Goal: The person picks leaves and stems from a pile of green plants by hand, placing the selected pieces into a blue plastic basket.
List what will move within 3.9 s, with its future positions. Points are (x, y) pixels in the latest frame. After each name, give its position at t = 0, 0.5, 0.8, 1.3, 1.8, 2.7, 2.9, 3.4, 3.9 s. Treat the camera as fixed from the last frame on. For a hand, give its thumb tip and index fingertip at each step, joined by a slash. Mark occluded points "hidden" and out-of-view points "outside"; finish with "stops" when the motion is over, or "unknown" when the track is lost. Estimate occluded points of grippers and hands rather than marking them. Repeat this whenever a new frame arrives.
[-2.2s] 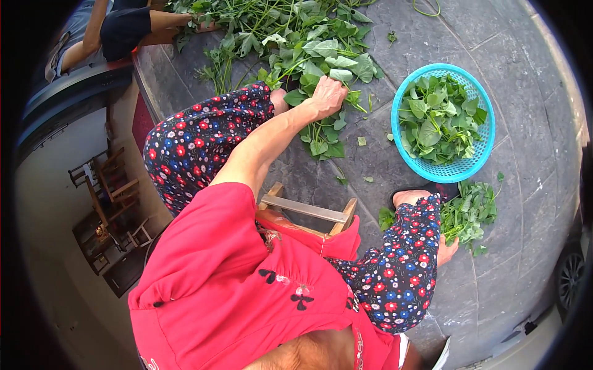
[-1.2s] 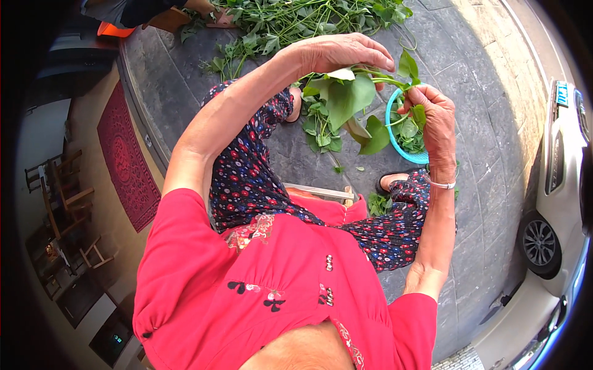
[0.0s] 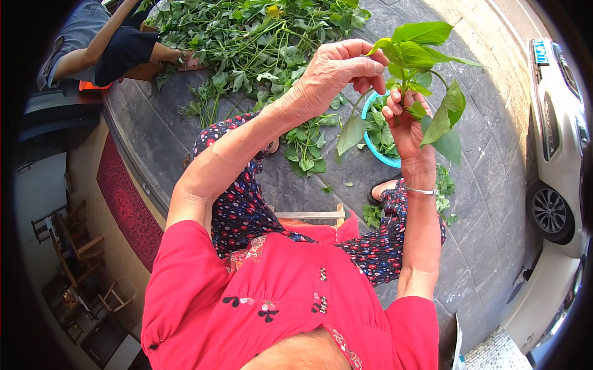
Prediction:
leafy green vine sprig: (412, 79) (405, 93) (401, 84) (409, 91) (396, 91) (381, 106) (411, 128) (401, 113) (487, 133)
bunch of green leaves: hidden hidden hidden hidden hidden (407, 82) (422, 111) (418, 81) (410, 117)
left hand: (378, 68)/(387, 74) (388, 75)/(391, 67) (390, 81)/(393, 74) (395, 92)/(402, 78) (386, 64)/(388, 61) (389, 92)/(391, 79) (401, 104)/(407, 92) (416, 101)/(415, 100) (401, 118)/(407, 104)
right hand: (413, 92)/(405, 92) (394, 97)/(391, 85) (404, 94)/(400, 94) (399, 95)/(400, 90) (408, 93)/(401, 89) (389, 94)/(386, 97) (400, 100)/(400, 96) (420, 105)/(421, 113) (483, 147)/(490, 131)

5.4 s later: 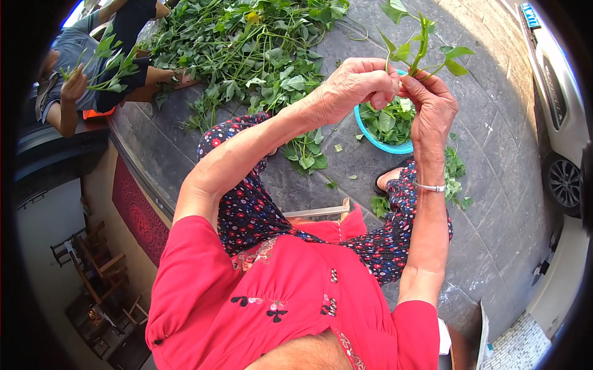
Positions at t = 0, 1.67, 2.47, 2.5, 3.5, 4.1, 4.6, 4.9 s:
leafy green vine sprig: (417, 55) (426, 64) (436, 62) (436, 63) (526, 125) hidden hidden hidden
leafy green vine sprig: (304, 151) (304, 151) (304, 151) (304, 151) (304, 151) (312, 155) (324, 137) (302, 97)
left hand: (395, 82)/(392, 89) (389, 66)/(391, 66) (396, 71)/(391, 74) (397, 73)/(393, 77) (375, 116)/(367, 107) (305, 148)/(295, 144) (315, 125)/(311, 127) (296, 75)/(294, 76)
right hand: (407, 78)/(411, 71) (396, 79)/(397, 71) (403, 77)/(402, 73) (406, 77)/(404, 74) (499, 112)/(497, 107) (496, 174)/(491, 158) (461, 101)/(455, 94) (433, 85)/(428, 80)

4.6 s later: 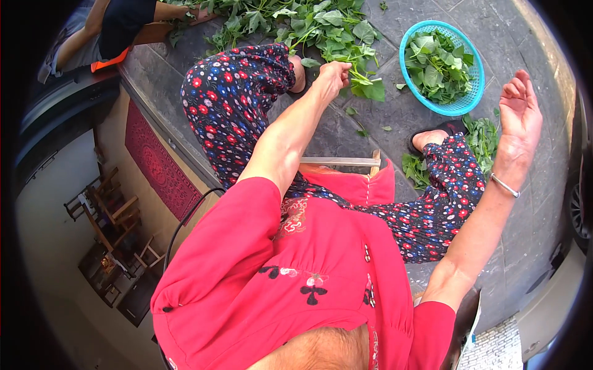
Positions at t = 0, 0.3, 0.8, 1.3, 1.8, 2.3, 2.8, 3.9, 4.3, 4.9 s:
leafy green vine sprig: (359, 79) (340, 28) (335, 25) outside outside (456, 23) (471, 36) hidden (553, 62) hidden
left hand: (349, 65)/(345, 66) (331, 4)/(328, 5) outside/(335, 1) outside outside (423, 13)/outside (412, 20)/(425, 14) (450, 38)/(444, 35) unknown
right hand: (528, 82)/(522, 71) (503, 53)/(497, 44) (459, 24)/(456, 8) (422, 24)/(418, 9) (429, 29)/(432, 10) (443, 36)/(442, 29) (454, 46)/(455, 43) (535, 62)/(538, 53) (527, 60)/(529, 53) (504, 49)/(512, 47)

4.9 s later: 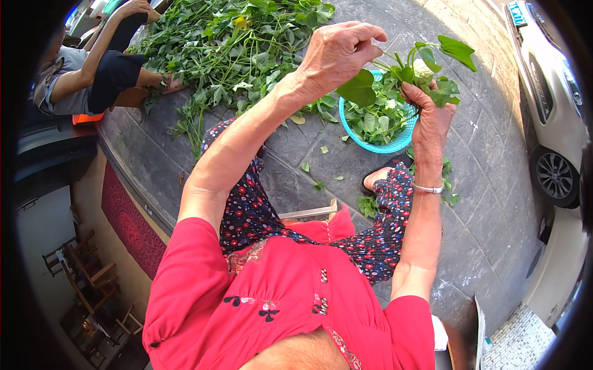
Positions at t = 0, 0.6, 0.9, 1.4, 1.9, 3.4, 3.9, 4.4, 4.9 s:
leafy green vine sprig: (412, 74) (401, 80) (396, 81) (427, 95) (423, 96) (474, 106) (458, 93) (438, 84) (439, 81)
left hand: (379, 51)/(380, 43) (376, 49)/(380, 50) (390, 71)/(387, 74) (369, 23)/(375, 28) (406, 84)/(412, 79) (393, 87)/(393, 82) (413, 70)/(414, 67) (417, 86)/(422, 74) (423, 112)/(433, 102)
right hand: (407, 83)/(416, 78) (400, 92)/(406, 82) (399, 89)/(405, 84) (430, 102)/(440, 91) (417, 103)/(420, 93) (480, 112)/(474, 101) (466, 104)/(461, 95) (443, 91)/(447, 85) (438, 91)/(433, 84)

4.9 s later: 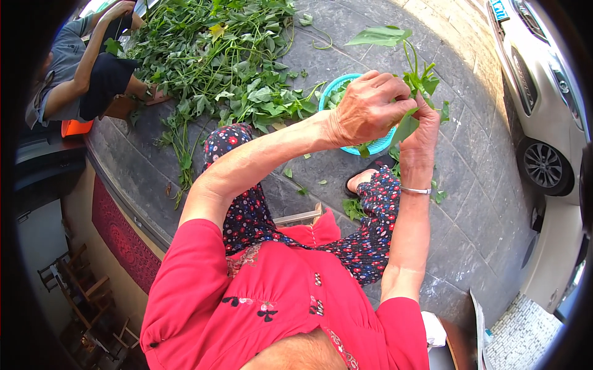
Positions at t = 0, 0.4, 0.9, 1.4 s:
leafy green vine sprig: (417, 81) (426, 85) (438, 87) (426, 83)
left hand: (401, 114)/(411, 103) (401, 111)/(407, 102) (374, 95)/(373, 88) (410, 100)/(413, 95)
right hand: (417, 92)/(412, 85) (428, 92)/(423, 87) (446, 99)/(441, 90) (435, 93)/(423, 78)

